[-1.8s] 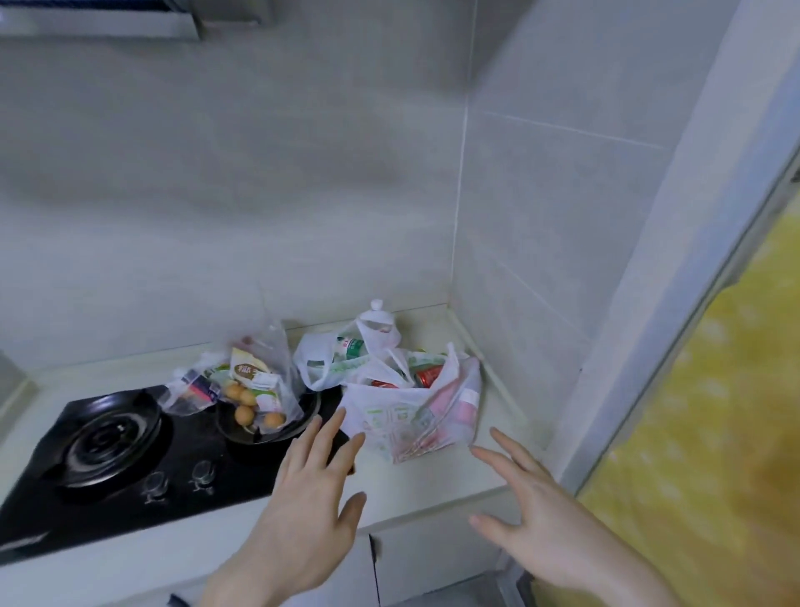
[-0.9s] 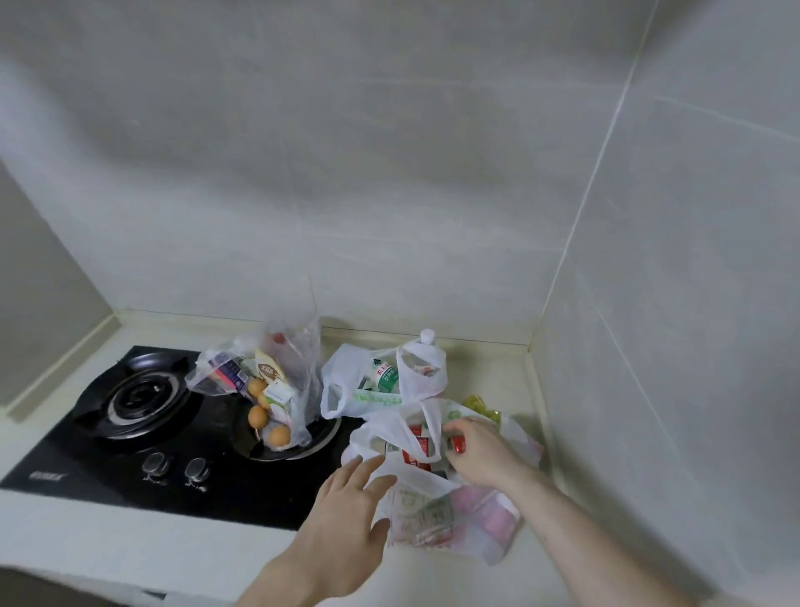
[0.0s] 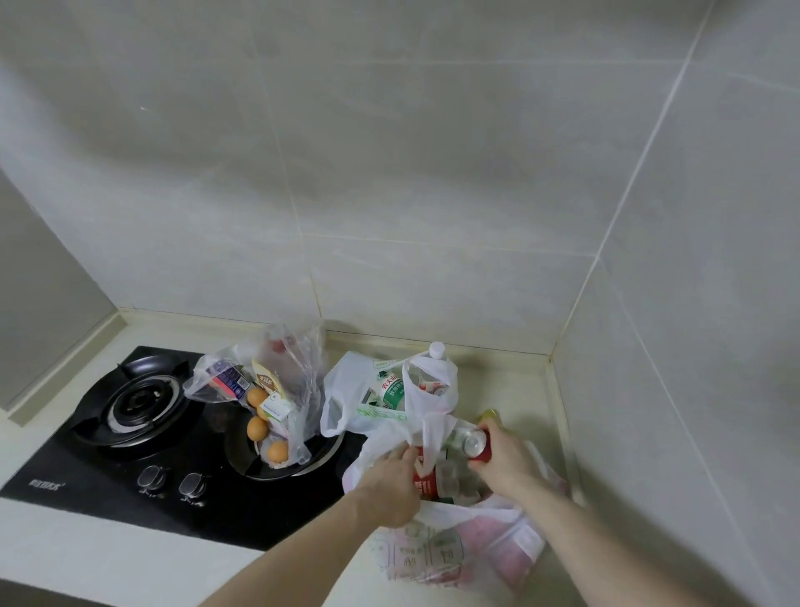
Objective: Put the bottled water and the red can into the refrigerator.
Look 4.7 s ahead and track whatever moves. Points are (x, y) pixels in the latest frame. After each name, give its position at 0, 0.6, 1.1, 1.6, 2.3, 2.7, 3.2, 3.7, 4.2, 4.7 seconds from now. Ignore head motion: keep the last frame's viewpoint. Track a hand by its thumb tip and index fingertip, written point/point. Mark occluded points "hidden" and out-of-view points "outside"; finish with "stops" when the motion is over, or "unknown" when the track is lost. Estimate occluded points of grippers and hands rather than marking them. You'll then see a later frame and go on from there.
red soda can: (476, 443) (508, 456) (510, 457) (502, 449) (497, 564) outside hidden hidden hidden hidden
water bottle with red cap: (434, 479) (427, 478) (421, 476) (372, 457) (359, 523) outside hidden hidden hidden hidden
left hand: (407, 483)/(415, 450) (446, 496)/(444, 468) (400, 494)/(417, 454) (355, 458)/(325, 431) outside/(362, 575) outside unknown
right hand: (469, 463)/(479, 436) (502, 476)/(517, 435) (503, 480)/(521, 432) (492, 476)/(514, 429) (460, 571)/(503, 530) outside unknown

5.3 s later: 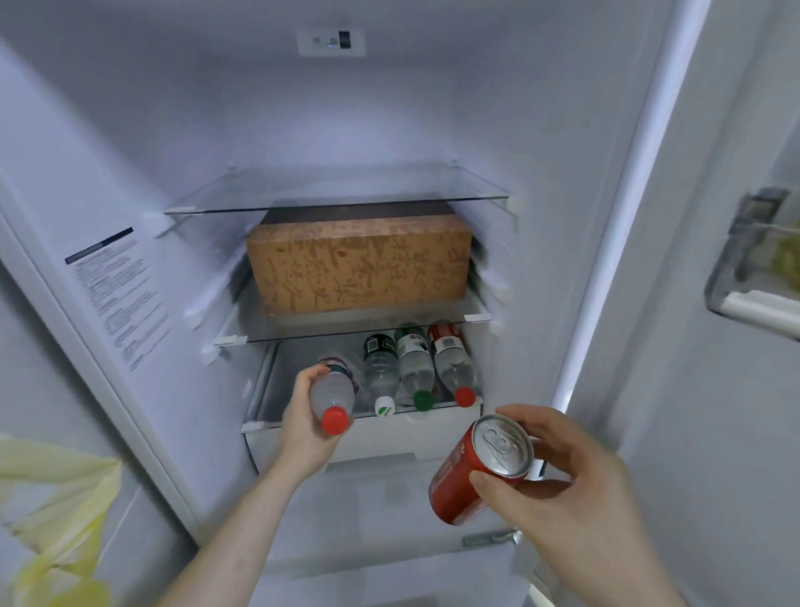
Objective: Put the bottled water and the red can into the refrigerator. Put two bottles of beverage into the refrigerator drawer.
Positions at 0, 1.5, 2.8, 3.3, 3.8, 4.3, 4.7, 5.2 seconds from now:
red soda can: (479, 469) (467, 454) (688, 596) (658, 576) outside outside hidden hidden
water bottle with red cap: (334, 393) (342, 369) (333, 385) (333, 385) (333, 385) (333, 385) (333, 385) hidden
left hand: (356, 423)/(330, 372) (332, 384)/(359, 350) outside outside/(442, 597) outside/(353, 549) outside unknown
right hand: (474, 499)/(493, 430) (464, 466)/(480, 420) (677, 570)/(711, 508) (648, 547)/(683, 495) outside/(576, 587) outside outside unknown

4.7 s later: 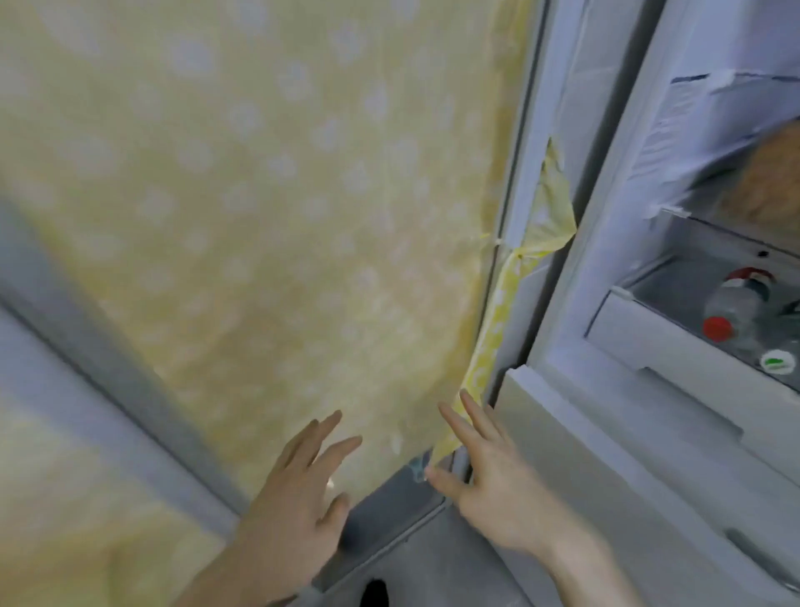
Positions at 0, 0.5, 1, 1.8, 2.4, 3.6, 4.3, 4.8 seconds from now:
left hand: (352, 478)/(365, 422) outside outside unknown
right hand: (425, 462)/(440, 394) outside/(158, 534) outside unknown

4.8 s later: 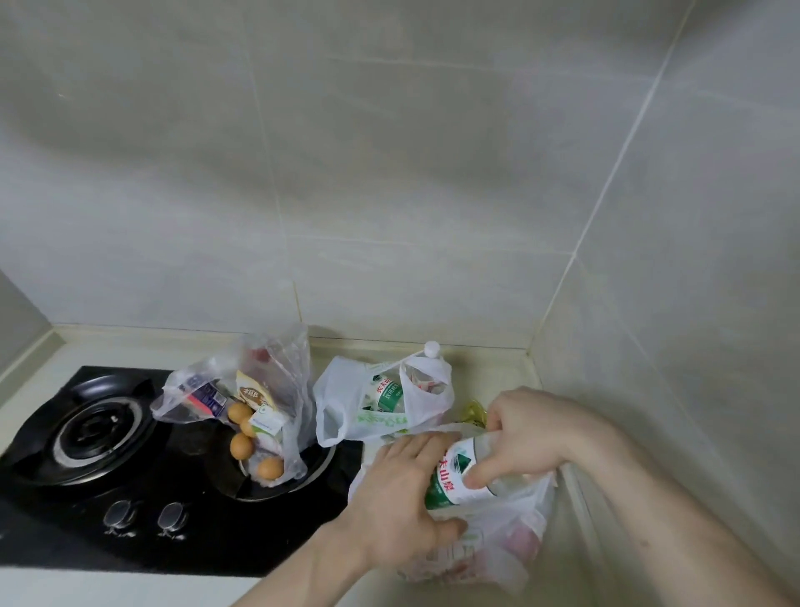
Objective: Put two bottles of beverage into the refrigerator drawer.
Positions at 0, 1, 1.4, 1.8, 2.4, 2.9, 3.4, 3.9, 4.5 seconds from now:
water bottle with green cap: (465, 473) (330, 466) (307, 471) (330, 451) (459, 504) outside hidden hidden hidden
water bottle with red cap: hidden (451, 462) (452, 457) (467, 448) (609, 606) hidden hidden hidden hidden
left hand: (464, 520)/(466, 436) (351, 523)/(325, 469) (332, 528)/(314, 475) (347, 512)/(335, 460) (462, 576)/(457, 494) outside unknown
right hand: (470, 487)/(513, 458) (460, 467)/(463, 434) (448, 481)/(459, 449) (470, 434)/(481, 421) (644, 541)/(668, 502) outside unknown

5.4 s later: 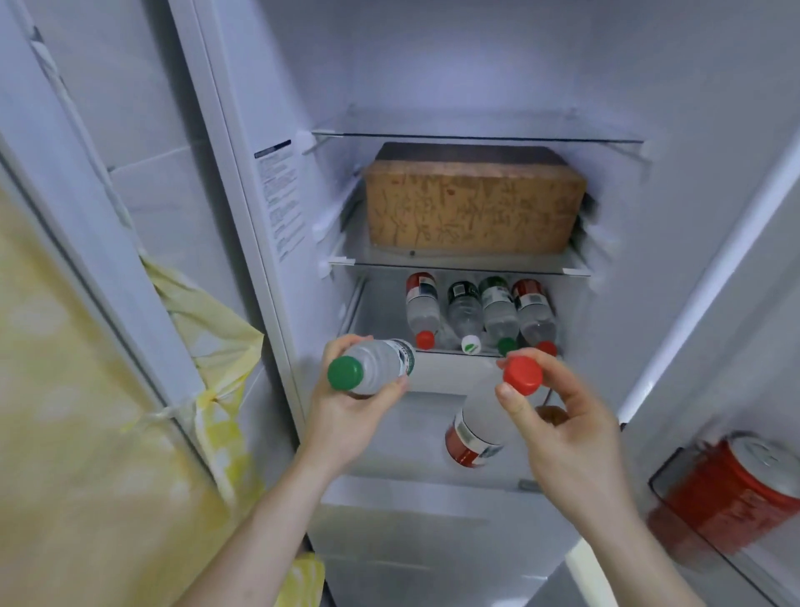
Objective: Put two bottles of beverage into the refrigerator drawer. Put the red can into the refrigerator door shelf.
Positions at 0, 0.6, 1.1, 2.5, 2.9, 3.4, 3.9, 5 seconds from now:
water bottle with green cap: (374, 364) (381, 330) (401, 316) (401, 299) stops
water bottle with red cap: (490, 415) (472, 356) (477, 348) (399, 310) (365, 304) stops
left hand: (408, 379)/(368, 345) (401, 360)/(384, 309) (413, 319)/(409, 300) (419, 311)/(412, 309) (379, 297)/(361, 282) (367, 316)/(368, 295) (407, 399)/(409, 349) outside
right hand: (504, 384)/(511, 358) (489, 330)/(497, 311) (491, 324)/(500, 304) (428, 361)/(429, 352) (438, 380)/(434, 361) (442, 396)/(442, 368) (468, 438)/(484, 385) outside

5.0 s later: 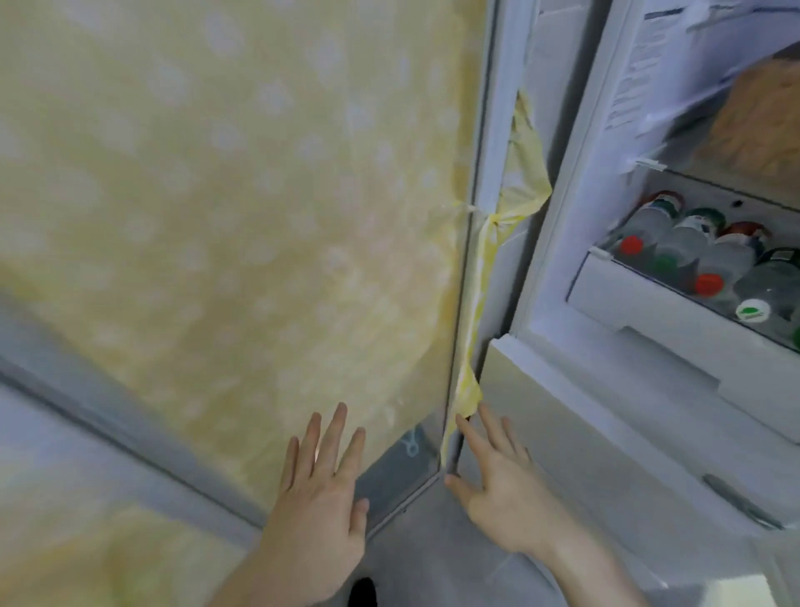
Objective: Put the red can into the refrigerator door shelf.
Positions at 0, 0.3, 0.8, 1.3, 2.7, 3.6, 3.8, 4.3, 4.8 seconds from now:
left hand: (368, 475)/(361, 406) outside/(239, 540) outside unknown
right hand: (445, 468)/(456, 406) (321, 523)/(323, 444) outside outside outside outside unknown

